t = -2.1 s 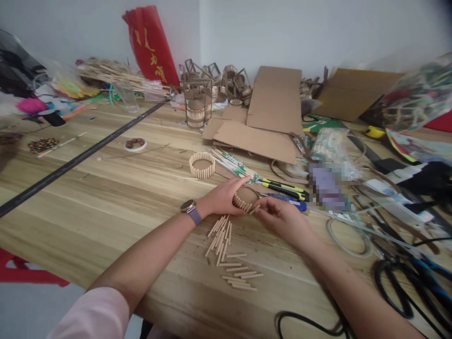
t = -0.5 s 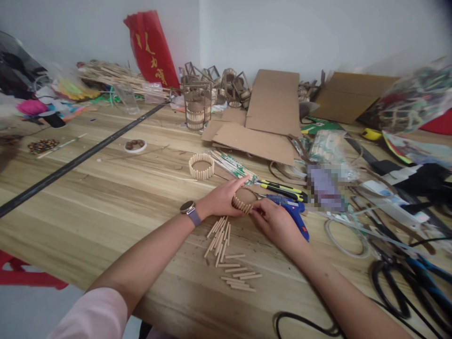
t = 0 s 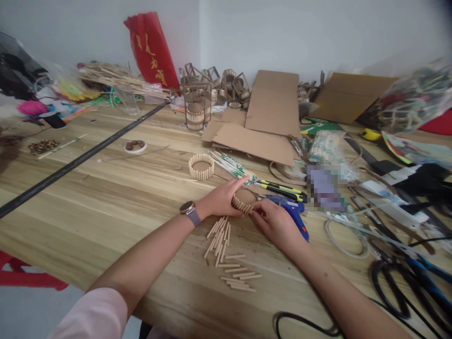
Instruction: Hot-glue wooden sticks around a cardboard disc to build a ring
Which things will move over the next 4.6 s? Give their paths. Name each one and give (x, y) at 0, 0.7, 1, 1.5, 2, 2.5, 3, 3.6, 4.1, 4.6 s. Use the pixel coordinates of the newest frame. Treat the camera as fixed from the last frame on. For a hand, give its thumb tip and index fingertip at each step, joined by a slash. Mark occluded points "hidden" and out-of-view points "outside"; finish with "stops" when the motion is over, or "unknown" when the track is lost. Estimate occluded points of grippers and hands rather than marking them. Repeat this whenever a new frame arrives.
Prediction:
blue hot glue gun: (291, 207) (291, 207) (292, 209) (297, 209) (299, 218) (291, 222) (285, 226) stops
right hand: (253, 211)/(250, 213) (271, 202)/(267, 201) (294, 211)/(302, 217) (293, 217)/(298, 225) (289, 228)/(288, 231) (276, 229)/(274, 230) (272, 232)/(266, 229) (270, 231)/(266, 232) (270, 231)/(264, 226) (270, 231)/(265, 227)

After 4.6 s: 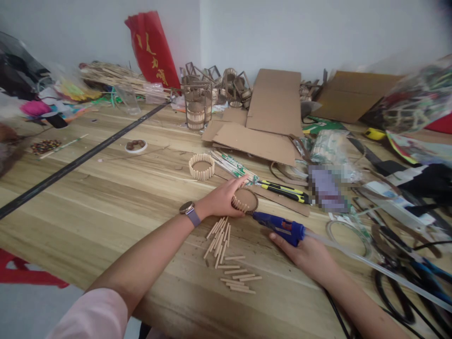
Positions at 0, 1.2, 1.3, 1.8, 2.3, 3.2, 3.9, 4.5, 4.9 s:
blue hot glue gun: (285, 228) (297, 209) (296, 210) (296, 208) (296, 208) (296, 208) (296, 208) (296, 208) (297, 211)
short wooden stick: (235, 257) (235, 257) (235, 257) (228, 254) (262, 213) (249, 210) (249, 210) (248, 211) hidden
right hand: (271, 232)/(266, 228) (305, 215)/(306, 217) (301, 215)/(301, 216) (231, 258)/(228, 262) (262, 217)/(259, 218) (250, 209)/(248, 213) (250, 211)/(248, 212) (259, 205)/(260, 204) (298, 213)/(307, 223)

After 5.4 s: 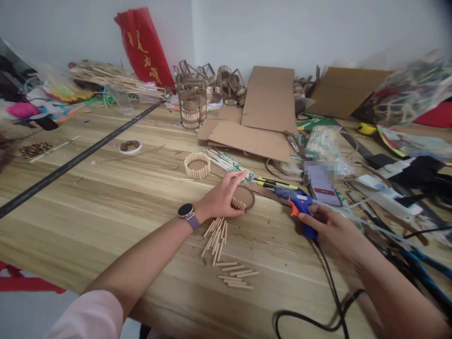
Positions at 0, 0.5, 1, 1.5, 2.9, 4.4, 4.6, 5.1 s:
blue hot glue gun: (295, 205) (301, 203) (289, 212) (286, 212) (289, 214) (286, 214) stops

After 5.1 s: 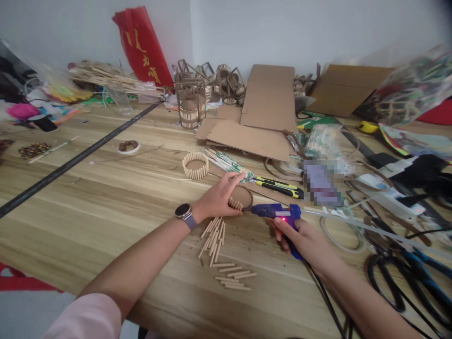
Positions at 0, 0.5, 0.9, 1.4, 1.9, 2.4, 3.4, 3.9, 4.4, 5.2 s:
blue hot glue gun: (283, 215) (283, 214) (283, 215) (276, 230) (287, 224) (299, 201) (295, 201) stops
right hand: (273, 217)/(278, 239) (271, 217)/(280, 240) (270, 218)/(281, 240) (269, 235)/(271, 235) (277, 229)/(281, 231) (301, 204)/(305, 216) (249, 213)/(248, 213) (248, 212)/(249, 214) (250, 213)/(252, 215) (248, 211)/(253, 217)

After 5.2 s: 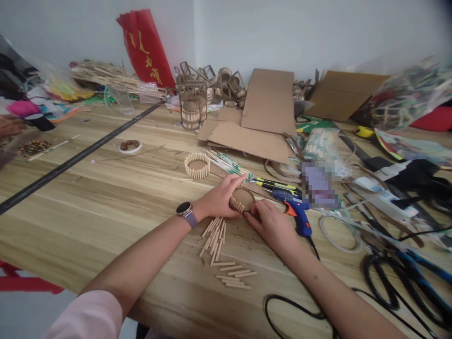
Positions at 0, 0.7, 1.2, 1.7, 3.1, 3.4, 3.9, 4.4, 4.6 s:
blue hot glue gun: (295, 203) (295, 203) (296, 204) hidden (282, 225) (282, 225) (280, 224) (290, 216) (295, 209)
right hand: (249, 211)/(253, 217) (262, 209)/(269, 218) (295, 216)/(302, 223) unknown

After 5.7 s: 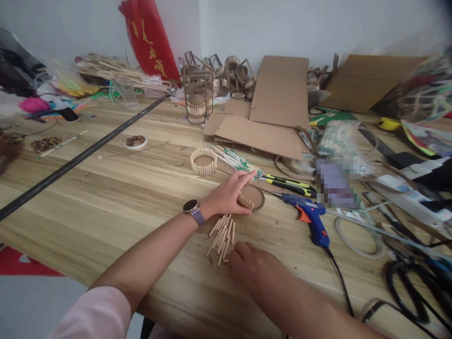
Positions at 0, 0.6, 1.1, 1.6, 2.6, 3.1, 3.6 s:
short wooden stick: hidden (267, 202) (254, 209) stops
right hand: (240, 262)/(233, 268) (267, 206)/(263, 209) (259, 206)/(255, 211) (257, 208)/(254, 210) (258, 207)/(257, 208) stops

